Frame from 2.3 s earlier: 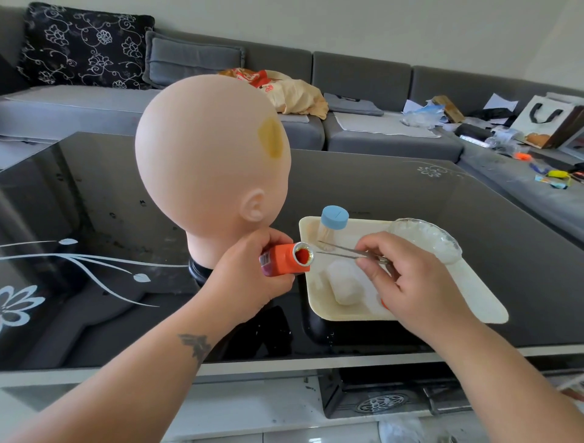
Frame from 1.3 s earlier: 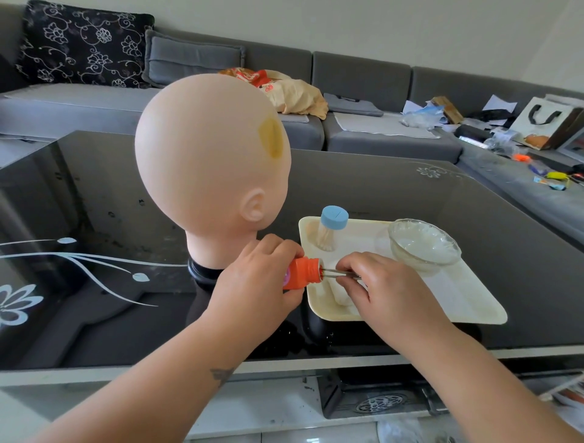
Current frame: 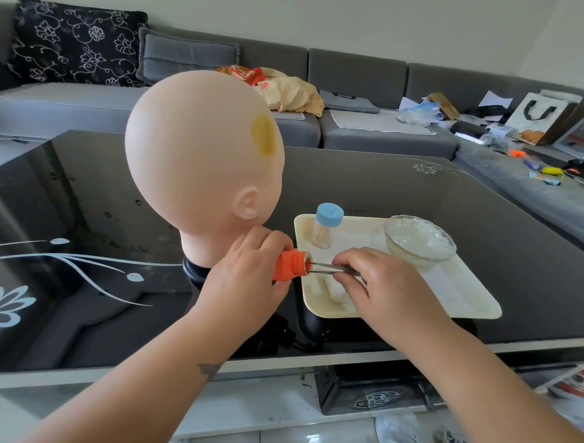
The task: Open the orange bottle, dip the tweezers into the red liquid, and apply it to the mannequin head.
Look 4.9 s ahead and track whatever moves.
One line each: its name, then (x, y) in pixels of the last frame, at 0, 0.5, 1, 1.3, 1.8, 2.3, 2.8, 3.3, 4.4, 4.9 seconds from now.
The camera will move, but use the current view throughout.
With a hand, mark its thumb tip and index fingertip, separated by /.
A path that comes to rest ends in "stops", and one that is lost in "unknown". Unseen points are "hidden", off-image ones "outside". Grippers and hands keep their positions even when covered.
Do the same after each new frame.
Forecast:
orange bottle: (286, 265) (298, 271) (287, 263) (281, 263) (279, 262) (278, 260) (281, 261) (281, 259) (275, 257) (278, 295)
metal tweezers: (328, 269) (328, 273) (329, 268) (334, 265) (333, 267) (334, 264) (340, 263) (340, 262) (346, 254) (341, 254)
red-soaked cotton ball: hidden hidden hidden (301, 255) (298, 255) (297, 256) (304, 256) (303, 255) (303, 247) (300, 243)
left hand: (288, 274)/(290, 250) (293, 281)/(295, 258) (290, 273)/(287, 247) (291, 275)/(283, 245) (293, 274)/(283, 245) (287, 273)/(282, 241) (290, 274)/(290, 241) (290, 272)/(287, 241) (291, 271)/(283, 241) (283, 298)/(273, 274)
right hand: (336, 271)/(332, 264) (326, 275)/(324, 271) (336, 270)/(333, 270) (341, 268)/(334, 268) (341, 270)/(335, 271) (344, 267)/(337, 264) (350, 267)/(342, 266) (350, 265)/(343, 260) (355, 258)/(347, 257) (350, 257)/(342, 254)

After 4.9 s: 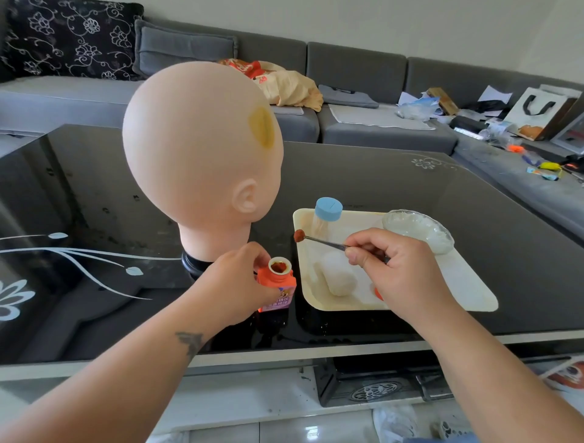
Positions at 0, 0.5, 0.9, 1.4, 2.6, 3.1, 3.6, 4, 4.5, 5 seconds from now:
metal tweezers: (339, 247) (340, 225) (331, 175) (315, 116) (312, 133) (311, 130) (307, 128) (307, 135) (310, 121) (307, 128)
red-soaked cotton ball: (299, 236) (299, 212) (289, 159) (271, 110) (269, 127) (268, 124) (268, 121) (269, 128) (272, 112) (269, 120)
left hand: (281, 291)/(272, 267) (304, 252)/(282, 224) (244, 144)/(229, 108) (231, 123)/(205, 71) (226, 127)/(204, 74) stops
right hand: (348, 250)/(341, 247) (350, 230)/(341, 225) (346, 181)/(335, 175) (332, 113)/(324, 114) (327, 130)/(318, 129) (325, 127)/(316, 127) (317, 130)/(311, 125) (319, 135)/(312, 132) (324, 122)/(314, 120) (319, 127)/(312, 126)

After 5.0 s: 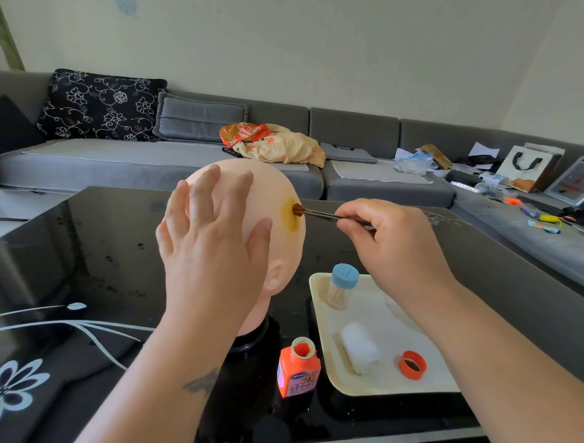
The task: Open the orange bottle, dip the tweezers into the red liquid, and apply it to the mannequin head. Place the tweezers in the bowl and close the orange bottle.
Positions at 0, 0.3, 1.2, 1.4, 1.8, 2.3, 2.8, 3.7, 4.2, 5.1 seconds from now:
orange bottle: (299, 369) (299, 369) (299, 369) (299, 369) (299, 369) (299, 369) (307, 363) (326, 339) (330, 342) (328, 337)
metal tweezers: (333, 216) (335, 232) (336, 222) (337, 229) (341, 242) (374, 269) (396, 295) (456, 290) (471, 311) (472, 315)
red-soaked cotton ball: (297, 209) (298, 226) (300, 214) (301, 220) (304, 231) (342, 250) (365, 275) (434, 273) (450, 298) (453, 301)
left hand: (261, 220)/(241, 175) (261, 219)/(242, 176) (262, 220)/(242, 176) (265, 219)/(243, 176) (271, 218)/(249, 176) (343, 270)/(318, 228) (326, 384)/(303, 330) (338, 357)/(331, 321) (343, 362)/(335, 323) (343, 354)/(333, 318)
right hand: (345, 217)/(337, 214) (346, 235)/(337, 229) (346, 223)/(337, 220) (346, 230)/(337, 227) (348, 244)/(338, 242) (380, 273)/(377, 271) (402, 296)/(397, 294) (466, 295)/(459, 294) (483, 318)/(471, 317) (482, 323)/(478, 320)

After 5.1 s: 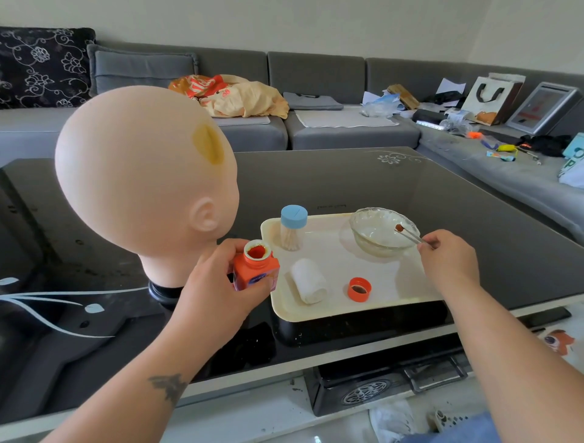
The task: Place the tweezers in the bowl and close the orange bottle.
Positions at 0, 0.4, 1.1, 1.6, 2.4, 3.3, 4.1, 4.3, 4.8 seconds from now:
orange bottle: (256, 268) (256, 268) (259, 269) (258, 269) (261, 272) (261, 273) (271, 279) stops
orange bottle cap: (359, 290) (359, 290) (359, 290) (359, 290) (359, 290) (356, 266) (316, 265) (313, 265) (307, 273)
metal tweezers: (417, 238) (420, 237) (401, 226) (364, 258) (379, 273) hidden hidden hidden hidden
red-soaked cotton ball: (399, 227) (402, 231) (365, 234) stops
left hand: (276, 283)/(265, 251) (276, 282)/(263, 252) (278, 282)/(266, 253) (279, 285)/(267, 254) (278, 288)/(267, 256) (281, 289)/(267, 257) (295, 297)/(274, 266) (293, 299)/(276, 266) (294, 302)/(285, 262)
right hand: (426, 243)/(423, 242) (428, 242)/(425, 241) (414, 236)/(406, 224) (371, 265)/(368, 257) (377, 259)/(381, 256) (341, 271)/(341, 247) (304, 280)/(312, 248) (304, 281)/(301, 250) (298, 285)/(290, 252)

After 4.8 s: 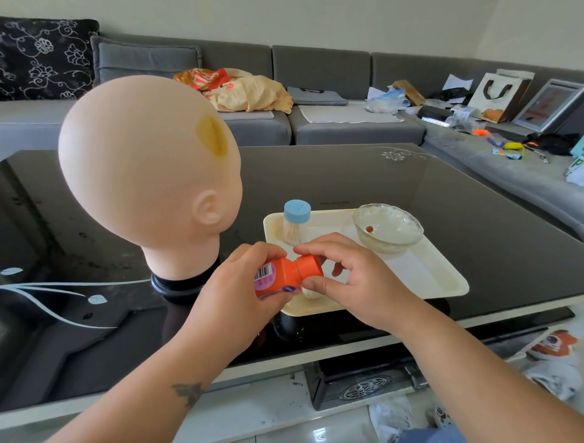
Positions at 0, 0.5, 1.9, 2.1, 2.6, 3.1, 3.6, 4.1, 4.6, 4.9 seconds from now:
right hand: (301, 279)/(293, 247) (300, 275)/(298, 253) (305, 279)/(296, 248) (305, 276)/(297, 249) (306, 272)/(302, 248) (309, 283)/(301, 239) (300, 286)/(297, 240) (297, 287)/(294, 240) (299, 274)/(301, 234) (300, 273)/(294, 246)

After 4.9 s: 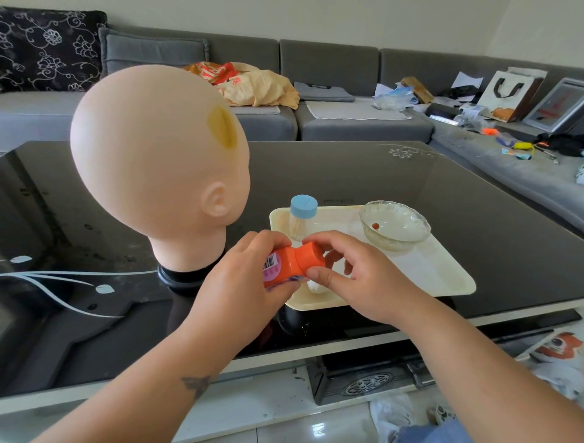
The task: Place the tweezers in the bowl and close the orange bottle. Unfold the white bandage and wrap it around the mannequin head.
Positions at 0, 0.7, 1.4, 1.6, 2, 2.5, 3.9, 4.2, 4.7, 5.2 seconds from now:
orange bottle: (283, 266) (296, 239) (336, 220) stops
orange bottle cap: (311, 257) (324, 225) (344, 200) (341, 202) (342, 204) (338, 199) stops
white bandage roll: (318, 287) (318, 287) (318, 287) (318, 287) (318, 287) (318, 287) (269, 246) (267, 250) (280, 257) (258, 227)
left hand: (304, 283)/(290, 243) (306, 264)/(285, 219) (295, 249)/(286, 217) (294, 248)/(287, 215) (297, 249)/(290, 218) (296, 255)/(288, 231) (284, 240)/(269, 228) (276, 245)/(273, 229) (285, 253)/(280, 222) (293, 210)/(266, 189)
right hand: (307, 267)/(302, 240) (316, 232)/(316, 213) (340, 205)/(340, 200) (338, 206)/(338, 202) (338, 209)/(344, 211) (327, 222)/(331, 211) (260, 277)/(281, 210) (289, 255)/(280, 233) (289, 247)/(277, 246) (278, 218)/(267, 228)

